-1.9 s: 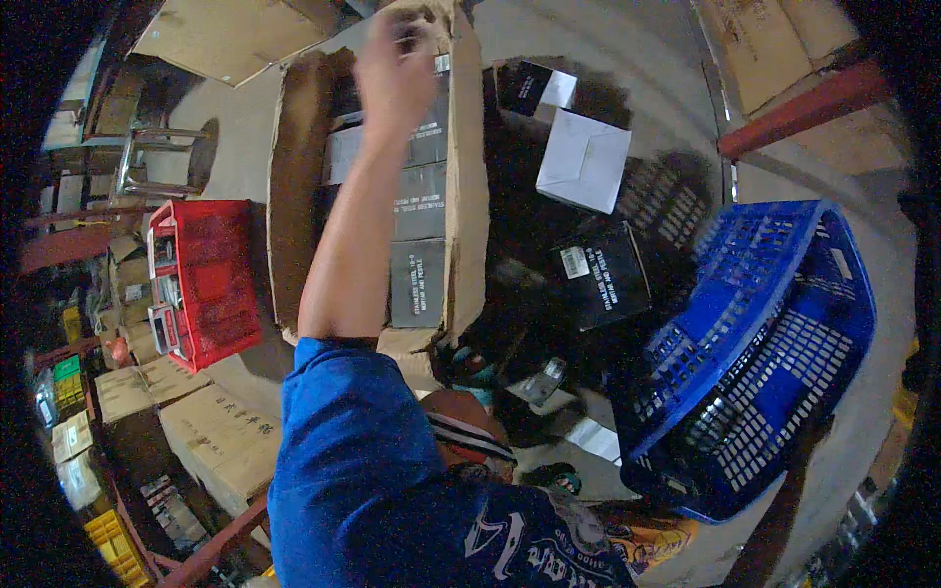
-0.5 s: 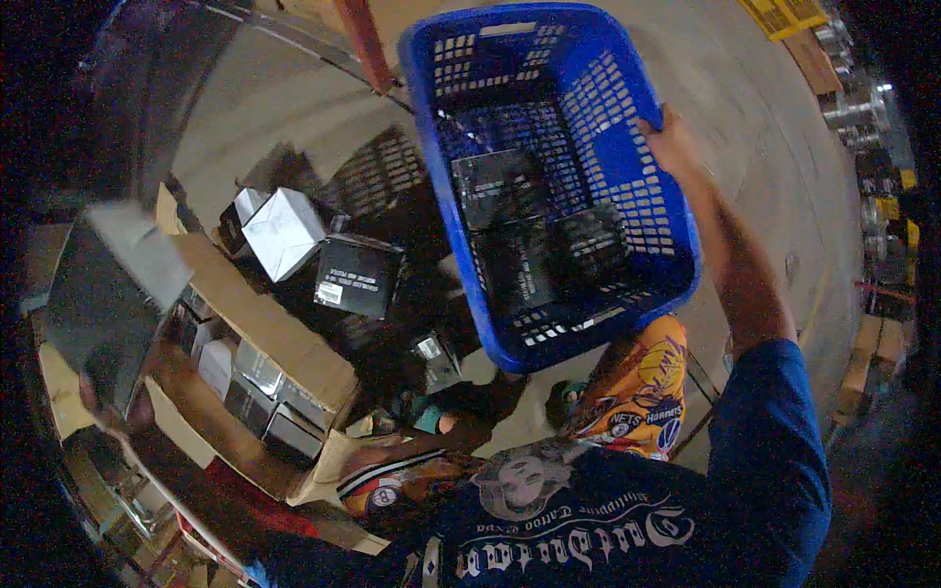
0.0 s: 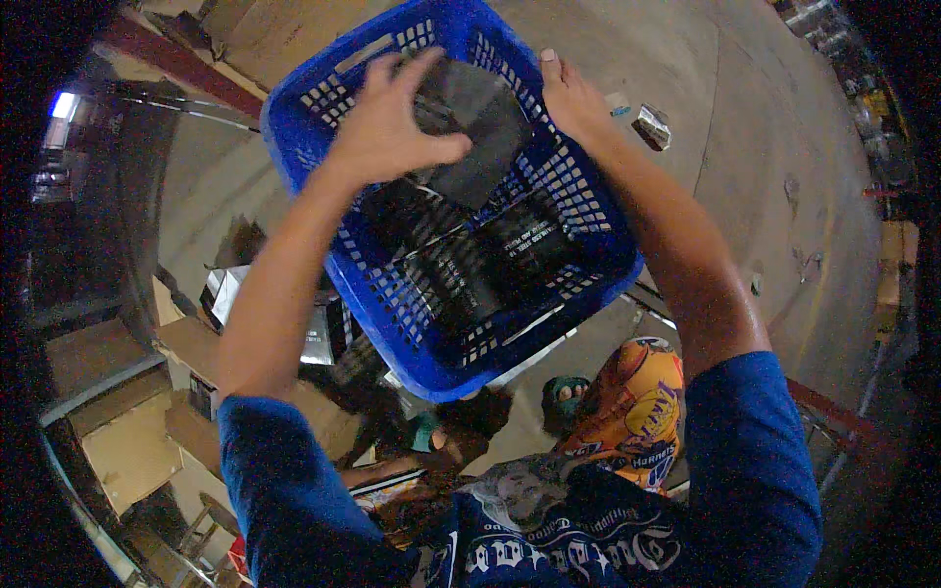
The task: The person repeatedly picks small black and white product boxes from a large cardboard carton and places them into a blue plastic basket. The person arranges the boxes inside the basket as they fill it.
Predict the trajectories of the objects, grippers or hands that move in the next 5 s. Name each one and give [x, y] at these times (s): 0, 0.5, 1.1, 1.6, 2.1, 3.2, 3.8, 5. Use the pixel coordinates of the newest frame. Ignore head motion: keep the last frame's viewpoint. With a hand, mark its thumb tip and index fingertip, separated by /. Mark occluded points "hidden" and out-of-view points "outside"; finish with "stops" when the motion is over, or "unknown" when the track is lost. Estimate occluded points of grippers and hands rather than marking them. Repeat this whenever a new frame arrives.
blue plastic basket: [456, 198] [454, 195] [504, 130] [519, 126] [550, 117] [485, 163] [446, 194] [446, 188]
black and white product box: [468, 129] [495, 164] [451, 172] stops
black and white product box: [243, 415] [243, 415] [243, 415] [266, 381] [256, 373] [228, 433] [191, 162] [433, 107]
left hand: [452, 143]/[434, 48] [495, 181]/[478, 149] [206, 446]/[204, 434] [284, 393]/[264, 381] [232, 362]/[230, 363] [242, 441]/[195, 425] [202, 199]/[113, 96] [265, 132]/[264, 95]
right hand: [547, 55]/[557, 63] [532, 55]/[549, 64] [589, 28]/[597, 27] [600, 24]/[595, 38] [622, 34]/[628, 38] [544, 60]/[569, 46] [502, 70]/[539, 64] [524, 61]/[546, 64]

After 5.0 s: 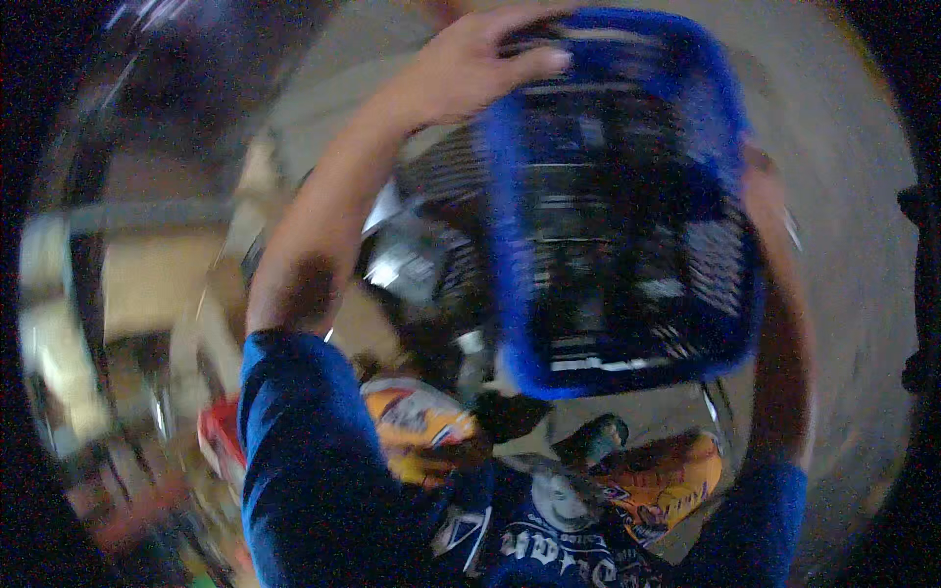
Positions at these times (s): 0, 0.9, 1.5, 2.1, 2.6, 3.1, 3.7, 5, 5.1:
blue plastic basket: [620, 206] [691, 200] [694, 198] [676, 195] [638, 215] [625, 210] [624, 206] [615, 217] [615, 217]
black and white product box: hidden [312, 325] [318, 298] [241, 298] [667, 207] [638, 256] [634, 220] [592, 125] [590, 125]
left hand: [541, 67]/[538, 31] [319, 332]/[299, 347] [338, 327]/[314, 276] [235, 329]/[199, 294] [575, 261]/[633, 137] [571, 271]/[642, 255] [610, 284]/[663, 200] [564, 168]/[597, 105] [559, 166]/[590, 107]
right hand: [742, 143]/[747, 151] [799, 162]/[793, 171] [794, 161]/[790, 169] [774, 161]/[790, 163] [749, 155]/[770, 167] [743, 148]/[760, 163] [742, 156]/[759, 165] stops

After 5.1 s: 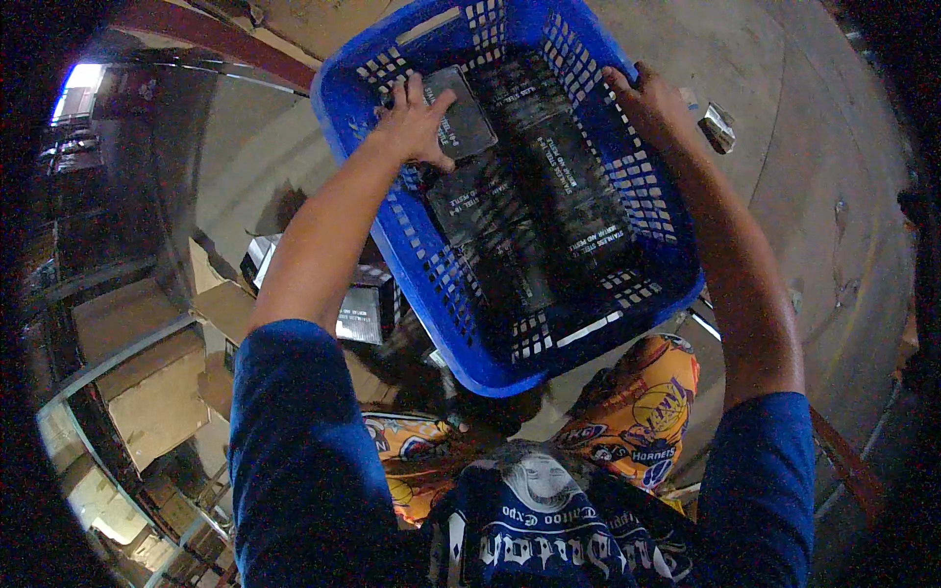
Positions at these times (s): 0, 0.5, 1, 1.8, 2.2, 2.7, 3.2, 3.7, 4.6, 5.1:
blue plastic basket: [507, 191] [533, 169] [563, 133] [576, 130] [550, 166] [517, 185] [513, 190] [509, 186] [551, 139] [573, 130]
black and white product box: [336, 444] [336, 444] [336, 444] [305, 446] [278, 379] [567, 181] [561, 211] [561, 203] [605, 249] [605, 249]
black and white product box: [333, 420] [333, 420] [333, 420] [333, 420] [333, 420] [333, 420] [333, 420] [333, 420] [333, 420] [362, 389]
left hand: [440, 168]/[444, 98] [478, 171]/[475, 117] [298, 420]/[285, 412] [297, 461]/[274, 459] [241, 418]/[210, 362] [535, 249]/[566, 183] [554, 254]/[576, 168] [559, 253]/[567, 156] [533, 299]/[525, 239] [373, 371]/[336, 379]
right hand: [607, 71]/[633, 76] [620, 60]/[644, 67] [646, 49]/[659, 53] [655, 60]/[669, 58] [633, 70]/[653, 64] [605, 67]/[629, 69] [597, 69]/[623, 72] [588, 74]/[615, 74] [635, 53]/[642, 60] [656, 45]/[657, 57]

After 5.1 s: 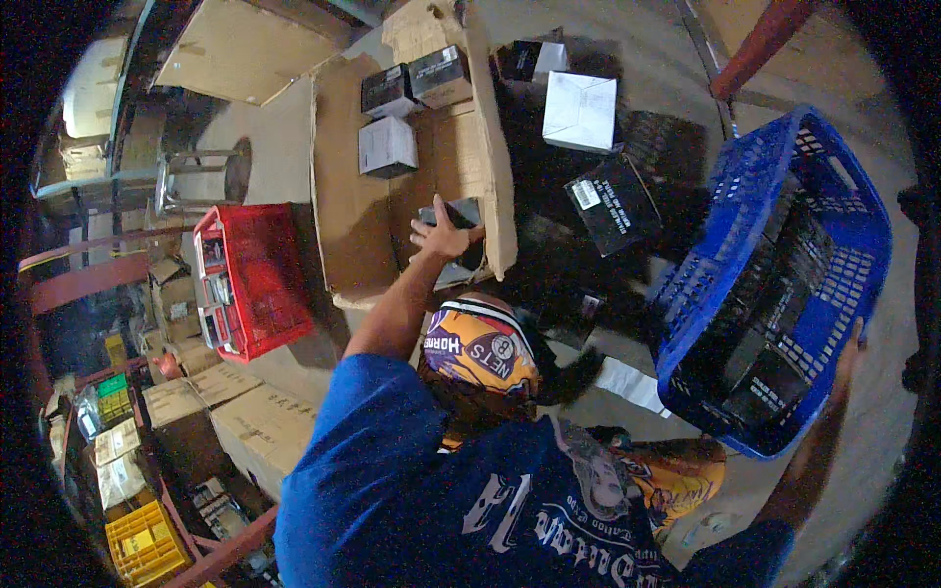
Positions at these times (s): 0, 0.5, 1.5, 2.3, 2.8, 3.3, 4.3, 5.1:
blue plastic basket: [776, 282] [777, 282] [744, 268] [741, 267] [737, 268] [744, 273] [745, 278] [749, 280]
black and white product box: [456, 235] [430, 225] [794, 332] [770, 241] [779, 260] [780, 284] [779, 266] [795, 277]
left hand: [481, 233]/[436, 200] [418, 215]/[387, 202] [751, 337]/[819, 309] [794, 250]/[785, 171] [717, 250]/[792, 267] [733, 292]/[782, 269] [761, 356]/[791, 340] [786, 314]/[808, 296]
right hand: [862, 319]/[850, 319] [855, 319]/[849, 328] [843, 289]/[841, 303] [841, 286]/[838, 299] [844, 286]/[842, 299] [846, 296]/[840, 310] [848, 298]/[844, 312] [851, 304]/[848, 320]

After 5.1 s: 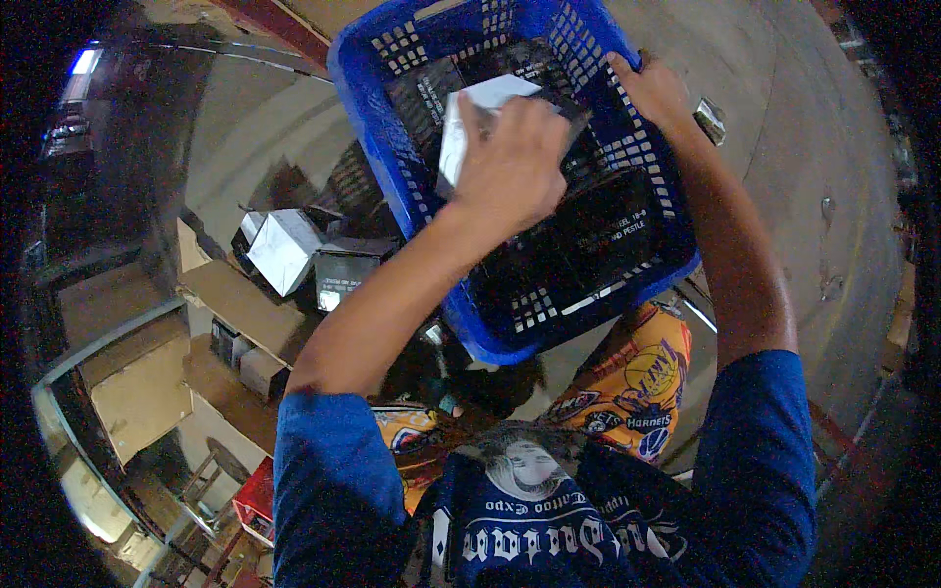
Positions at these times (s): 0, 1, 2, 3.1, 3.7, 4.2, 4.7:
black and white product box: [603, 228] [591, 217] [608, 188] [603, 198] [593, 228] stops
black and white product box: [500, 140] [447, 102] [447, 102] [447, 102] [447, 102] [456, 104] [491, 164]
left hand: [542, 165]/[539, 126] [583, 164]/[549, 133] [573, 228]/[581, 174] [575, 185]/[567, 149] [553, 148]/[530, 99] [475, 109]/[437, 47] [532, 135]/[482, 85]

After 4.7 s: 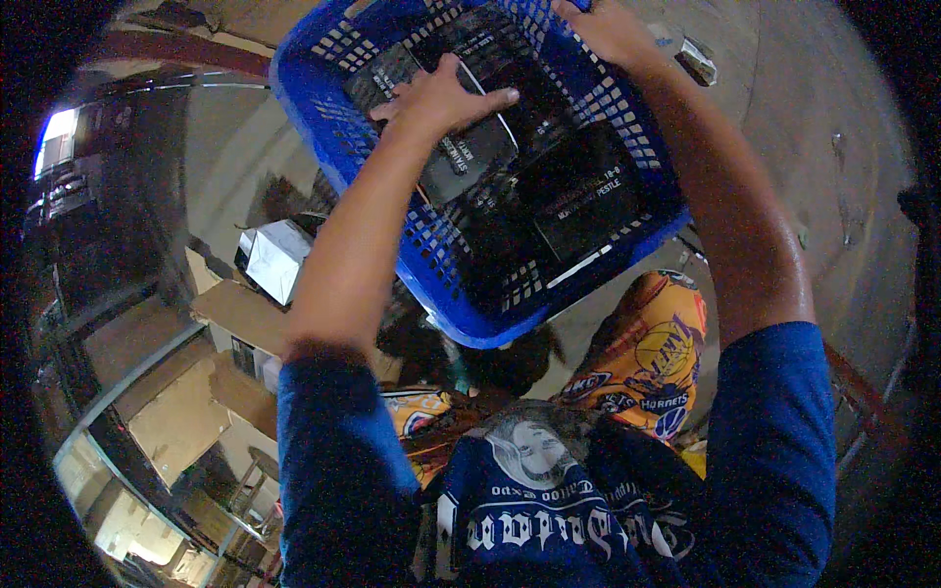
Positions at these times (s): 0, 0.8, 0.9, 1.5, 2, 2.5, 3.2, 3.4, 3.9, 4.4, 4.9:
blue plastic basket: [482, 154] [487, 150] [489, 158] [491, 154] [500, 149] [510, 140] [500, 110] [482, 119] [457, 118] [470, 132] [475, 136]
black and white product box: [460, 140] [462, 157] [472, 156] [462, 179] [491, 226] [487, 254] stops
black and white product box: hidden hidden hidden hidden [442, 329] [442, 329] [440, 321] [416, 343] [321, 358] [441, 72] [496, 96]
left hand: [501, 101]/[441, 58] [494, 93]/[477, 92] [499, 92]/[476, 90] [470, 101]/[436, 105] [516, 147]/[484, 166] [486, 180]/[454, 165] [457, 323]/[403, 328] [421, 352]/[379, 352] [328, 340]/[217, 321] [448, 131]/[374, 74] [488, 114]/[430, 73]
right hand: [560, 2]/[589, 9] [556, 3]/[584, 12] [555, 1]/[581, 9] [557, 2]/[586, 22] outside/[578, 3] outside outside outside [540, 21]/[554, 6] [563, 34]/[583, 32] [574, 37]/[596, 37]

